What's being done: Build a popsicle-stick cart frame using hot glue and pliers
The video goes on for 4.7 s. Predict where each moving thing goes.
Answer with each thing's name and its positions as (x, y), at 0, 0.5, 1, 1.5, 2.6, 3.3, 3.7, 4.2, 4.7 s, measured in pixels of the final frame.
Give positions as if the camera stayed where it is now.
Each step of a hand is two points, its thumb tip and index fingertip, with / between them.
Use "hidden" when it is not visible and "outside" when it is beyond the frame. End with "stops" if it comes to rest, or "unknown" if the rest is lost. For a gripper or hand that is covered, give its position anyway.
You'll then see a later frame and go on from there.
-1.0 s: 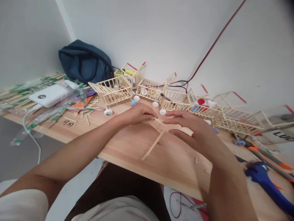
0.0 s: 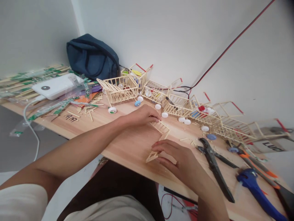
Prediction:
L-shaped wooden stick cart frame: (161, 138) (162, 137) (165, 132) stops
right hand: (157, 157)/(153, 152) (165, 154)/(157, 145) (176, 132)/(169, 131) (170, 126)/(167, 134) (169, 127)/(165, 134) stops

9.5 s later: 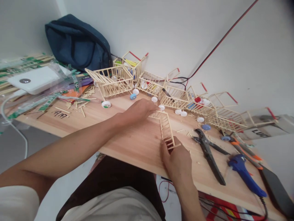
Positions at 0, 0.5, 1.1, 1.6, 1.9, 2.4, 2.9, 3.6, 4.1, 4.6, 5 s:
L-shaped wooden stick cart frame: (165, 125) (165, 125) (165, 125) (166, 119) (166, 120) (166, 122) stops
right hand: (164, 142)/(165, 145) (164, 142)/(165, 145) (163, 141)/(164, 145) (187, 130)/(179, 128) (186, 132)/(178, 129) (185, 116)/(178, 119) (167, 114)/(165, 117) (168, 114)/(170, 125) (168, 114)/(170, 125) (168, 115)/(168, 125) (168, 115)/(167, 125)

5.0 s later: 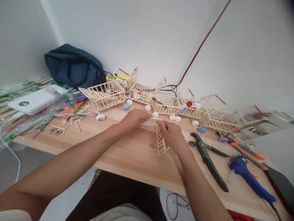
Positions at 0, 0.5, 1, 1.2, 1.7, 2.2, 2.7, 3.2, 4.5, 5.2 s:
right hand: (160, 122)/(161, 132) (160, 122)/(162, 133) (160, 122)/(161, 132) (160, 122)/(161, 132) (160, 122)/(161, 132) (160, 122)/(161, 132) (161, 122)/(163, 132) (159, 121)/(161, 132) (160, 129)/(162, 134) (161, 121)/(163, 135)

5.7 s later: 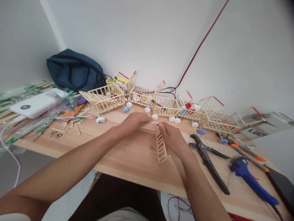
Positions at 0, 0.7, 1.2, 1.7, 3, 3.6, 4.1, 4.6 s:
right hand: (160, 124)/(156, 129) (158, 125)/(160, 132) (158, 124)/(158, 133) (157, 124)/(160, 135) stops

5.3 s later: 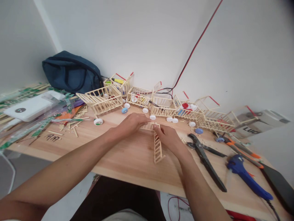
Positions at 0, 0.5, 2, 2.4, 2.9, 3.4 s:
right hand: (154, 125)/(159, 136) (154, 125)/(158, 136) (156, 128)/(161, 139) (158, 129)/(159, 137) stops

